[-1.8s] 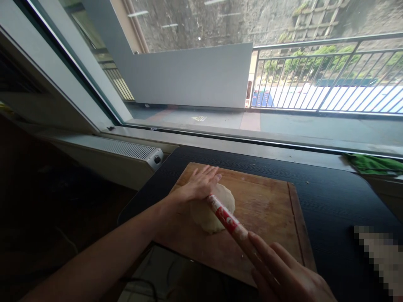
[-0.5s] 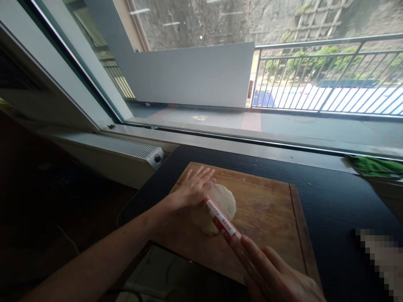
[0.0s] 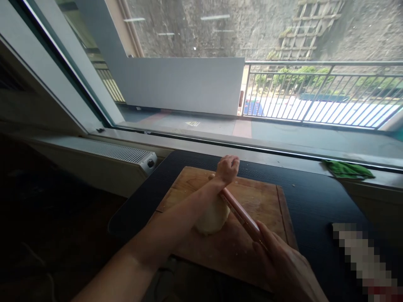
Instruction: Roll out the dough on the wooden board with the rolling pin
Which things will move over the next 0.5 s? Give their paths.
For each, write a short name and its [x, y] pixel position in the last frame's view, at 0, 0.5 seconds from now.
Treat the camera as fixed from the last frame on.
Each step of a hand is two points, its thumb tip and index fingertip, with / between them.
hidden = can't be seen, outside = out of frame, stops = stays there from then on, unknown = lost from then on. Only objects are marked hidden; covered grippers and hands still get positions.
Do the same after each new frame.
wooden rolling pin with red and white label: [238, 211] [255, 208]
left hand: [237, 159]/[240, 160] [221, 206]/[215, 191]
right hand: [264, 245]/[257, 223] [281, 251]/[275, 229]

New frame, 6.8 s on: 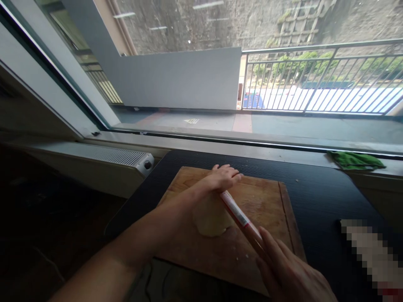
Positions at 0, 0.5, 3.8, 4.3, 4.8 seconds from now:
wooden rolling pin with red and white label: [241, 218] [261, 211] [226, 226] [232, 219] [234, 217]
left hand: [242, 174]/[241, 176] [218, 204]/[214, 189] [216, 179]/[215, 172] [234, 167]/[230, 161] [234, 166]/[231, 165]
right hand: [265, 260]/[254, 226] [290, 261]/[281, 236] unknown

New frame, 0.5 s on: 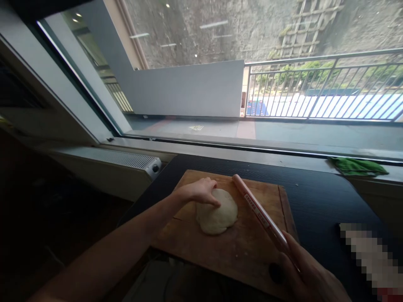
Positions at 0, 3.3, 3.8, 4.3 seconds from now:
wooden rolling pin with red and white label: [259, 211] [227, 226] [233, 220] [234, 216]
left hand: [219, 204]/[216, 190] [218, 181]/[217, 175] [234, 170]/[232, 165] [235, 169]/[232, 169]

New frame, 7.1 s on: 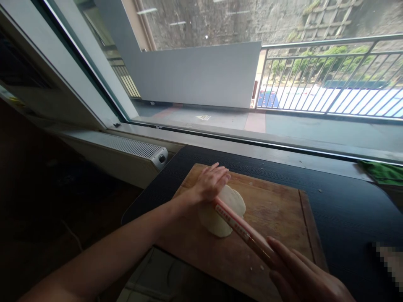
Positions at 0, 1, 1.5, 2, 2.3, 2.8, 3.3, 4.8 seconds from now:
wooden rolling pin with red and white label: [237, 223] [237, 226] [239, 221] [243, 220] [268, 220] [277, 220] [242, 237] [241, 234]
pale round of dough: [222, 211] [222, 211] [222, 211] [222, 211] [222, 211] [225, 211] [230, 214] [230, 214]
left hand: [228, 178]/[230, 173] [227, 178]/[227, 173] [240, 167]/[238, 165] [246, 164]/[243, 161] [226, 157]/[228, 159] [231, 193]/[226, 189] [226, 197]/[230, 184] [243, 173]/[239, 164]

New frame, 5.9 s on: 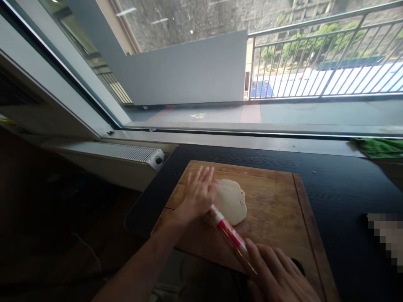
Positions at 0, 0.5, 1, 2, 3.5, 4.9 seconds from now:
wooden rolling pin with red and white label: [225, 227] [224, 232] [232, 216] [232, 217] [231, 216] [171, 227]
left hand: [216, 183]/[213, 170] [209, 193]/[209, 178] [224, 175]/[221, 163] [226, 176]/[225, 164] [220, 188]/[219, 176] [159, 272]/[155, 244]

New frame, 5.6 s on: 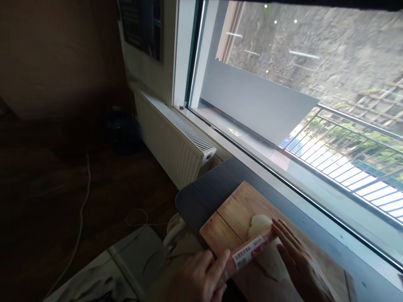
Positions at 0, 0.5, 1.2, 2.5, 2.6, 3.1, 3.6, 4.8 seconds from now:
wooden rolling pin with red and white label: [246, 253] [245, 237] [246, 231] [259, 227] [266, 238] [244, 230] [250, 227] [244, 230]
left hand: [217, 277]/[229, 250] [222, 250]/[231, 230] [226, 239]/[233, 223] [246, 228]/[251, 215] [248, 234]/[254, 220] [228, 240]/[227, 227] [239, 231]/[236, 225] [235, 246]/[237, 234]
right hand: [273, 240]/[267, 219] [273, 232]/[268, 214] [279, 229]/[272, 217] [279, 219]/[270, 209] [288, 243]/[280, 222] [274, 209]/[261, 210] [278, 218]/[269, 207] [273, 211]/[262, 205]

